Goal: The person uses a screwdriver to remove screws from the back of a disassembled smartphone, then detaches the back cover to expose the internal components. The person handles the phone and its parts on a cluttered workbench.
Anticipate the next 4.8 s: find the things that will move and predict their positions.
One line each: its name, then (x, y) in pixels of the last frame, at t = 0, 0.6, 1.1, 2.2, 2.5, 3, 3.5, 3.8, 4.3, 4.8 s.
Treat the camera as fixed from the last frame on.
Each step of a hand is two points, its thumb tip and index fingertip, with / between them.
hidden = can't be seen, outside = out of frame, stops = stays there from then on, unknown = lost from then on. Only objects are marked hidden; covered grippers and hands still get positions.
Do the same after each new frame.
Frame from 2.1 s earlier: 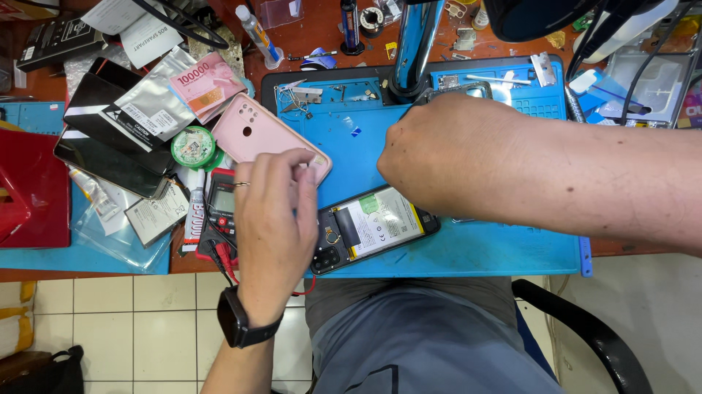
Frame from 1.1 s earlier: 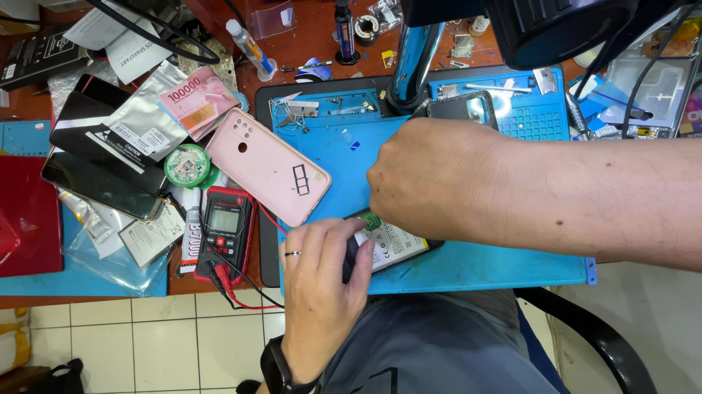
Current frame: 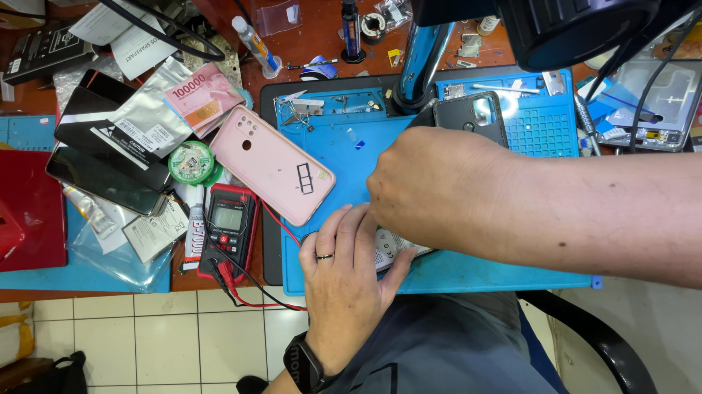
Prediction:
slim silver screwdriver: hidden hidden hidden hidden (474, 211) (442, 204) (452, 201) (454, 205) stops
left hand: (411, 243)/(375, 214) (411, 242)/(375, 216) (413, 243)/(377, 214) (399, 221)/(390, 202) (400, 212)/(394, 200) (388, 217)/(386, 204) (381, 224)/(379, 203) stops
right hand: (424, 200)/(431, 212) (421, 207)/(430, 216) (423, 194)/(422, 203) (468, 184)/(460, 195) (470, 218)/(478, 209) (421, 210)/(420, 198) (453, 209)/(447, 190) (459, 214)/(455, 195) (455, 215)/(461, 208) (460, 219)/(461, 206)

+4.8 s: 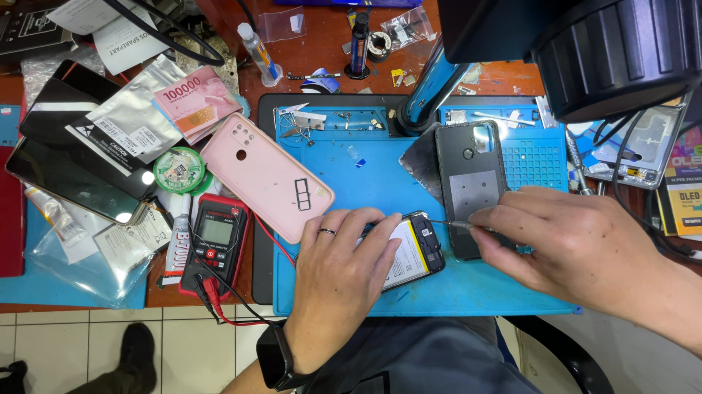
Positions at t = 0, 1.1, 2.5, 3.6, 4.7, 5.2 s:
slim silver screwdriver: (472, 225) (487, 229) (389, 259) hidden hidden hidden
left hand: (396, 239)/(396, 216) (397, 238)/(398, 216) (348, 317)/(287, 268) (356, 316)/(305, 254) (353, 308)/(312, 263) (345, 290)/(315, 259)
right hand: (478, 237)/(479, 224) (486, 233)/(478, 223) (398, 275)/(378, 250) (386, 257)/(384, 266) (375, 241)/(361, 242) (377, 246)/(384, 245)

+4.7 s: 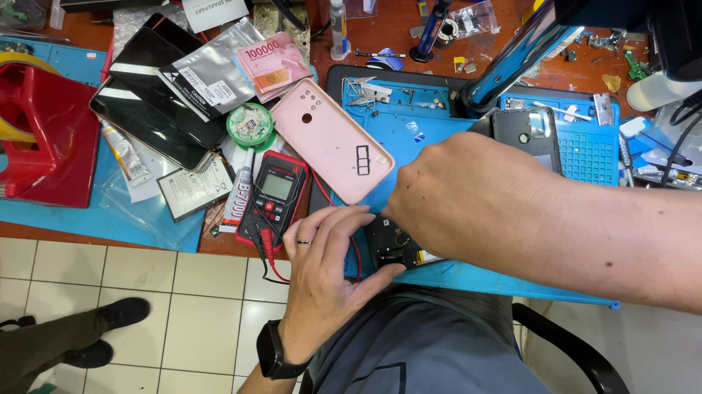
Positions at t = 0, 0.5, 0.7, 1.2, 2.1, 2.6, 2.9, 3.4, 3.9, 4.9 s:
left hand: (403, 267)/(369, 220) (398, 249)/(371, 217) (389, 232)/(373, 209) (396, 261)/(363, 215) (398, 273)/(356, 226) (371, 240)/(356, 224) (361, 225)/(356, 224) (372, 207)/(356, 223) (357, 211)/(361, 216) (405, 114)/(390, 122)
right hand: (431, 206)/(416, 207) (433, 210)/(439, 211) (437, 197)/(432, 202) (412, 214)/(427, 212) (379, 213)/(370, 220) (376, 217)/(374, 215) (383, 209)/(389, 229) (409, 226)/(428, 234) (417, 224)/(413, 234) (383, 286)/(364, 304)

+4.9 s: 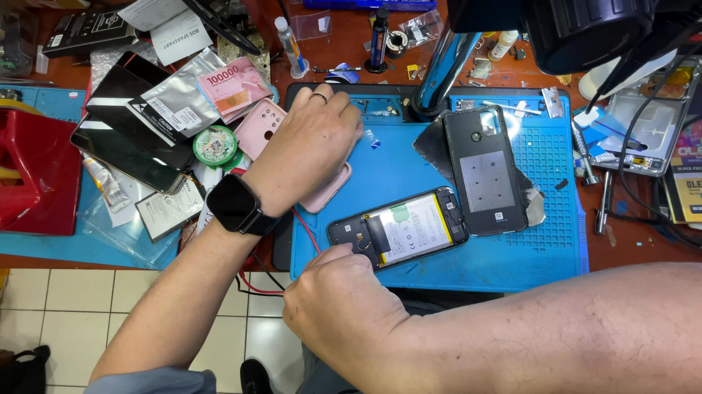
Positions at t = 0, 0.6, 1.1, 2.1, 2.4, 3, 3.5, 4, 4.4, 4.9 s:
left hand: (360, 125)/(348, 133) (272, 146)/(266, 150) (311, 257)/(308, 254) (336, 238)/(327, 244) (341, 241)/(333, 243) (346, 250)/(339, 235) (364, 269)/(327, 230) (367, 270)/(329, 232) (366, 269)/(327, 231) (365, 268)/(324, 228)
right hand: (349, 291)/(332, 310) (334, 234)/(333, 253) (330, 237)/(336, 251) (393, 229)/(400, 245) (408, 226)/(426, 237) (405, 241)/(409, 262) (382, 238)/(382, 255) (385, 234)/(390, 252) (391, 236)/(392, 251) (386, 241)/(382, 245)

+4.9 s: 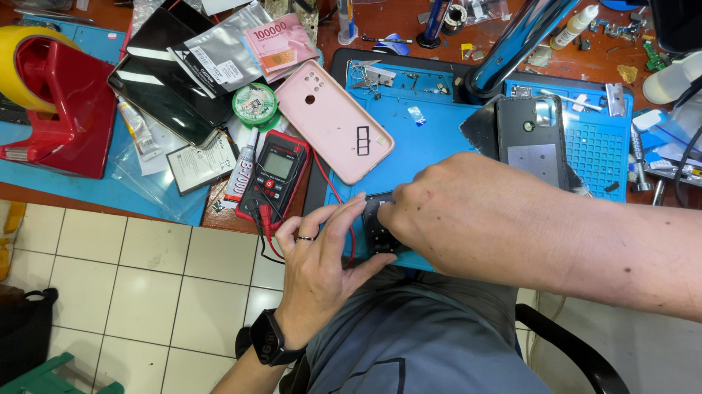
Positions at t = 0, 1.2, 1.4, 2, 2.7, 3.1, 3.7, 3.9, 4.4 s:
left hand: (394, 249)/(359, 202) (372, 246)/(354, 218) (374, 247)/(354, 220) (383, 249)/(350, 210) (389, 251)/(353, 206) (393, 254)/(354, 204) (397, 159)/(387, 164) (411, 146)/(396, 151) (428, 144)/(405, 146)
right hand: (421, 224)/(415, 228) (394, 230)/(398, 253) (385, 233)/(392, 246) (389, 230)/(392, 243) (401, 229)/(410, 246) (400, 224)/(401, 220) (449, 213)/(469, 216) (444, 223)/(451, 220) (446, 219)/(445, 214)

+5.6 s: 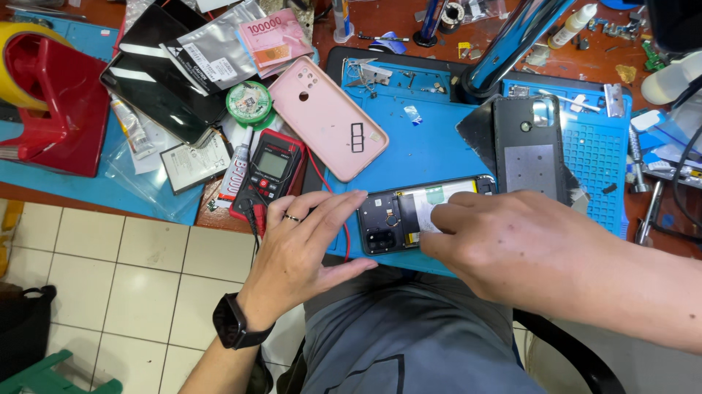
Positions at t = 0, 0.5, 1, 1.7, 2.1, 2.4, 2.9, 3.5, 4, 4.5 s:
opened smartphone with exposed battery: (426, 214) (426, 217) (427, 214) (440, 208) (432, 207) (432, 206) (429, 205) (420, 210) stops
left hand: (377, 260)/(359, 197) (378, 257)/(358, 194) (388, 250)/(388, 177) (382, 246)/(401, 156) (397, 243)/(393, 203) (406, 235)/(396, 217) (404, 218)/(397, 224) (406, 121)/(413, 137) (403, 115)/(414, 116) (333, 200)/(334, 178)
right hand: (448, 251)/(456, 256) (424, 246)/(425, 272) (430, 240)/(440, 263) (427, 229)/(425, 252) (427, 221)/(430, 228) (438, 222)/(433, 224) (496, 211)/(495, 219) (440, 232)/(468, 224) (416, 242)/(450, 239) (427, 236)/(433, 243)

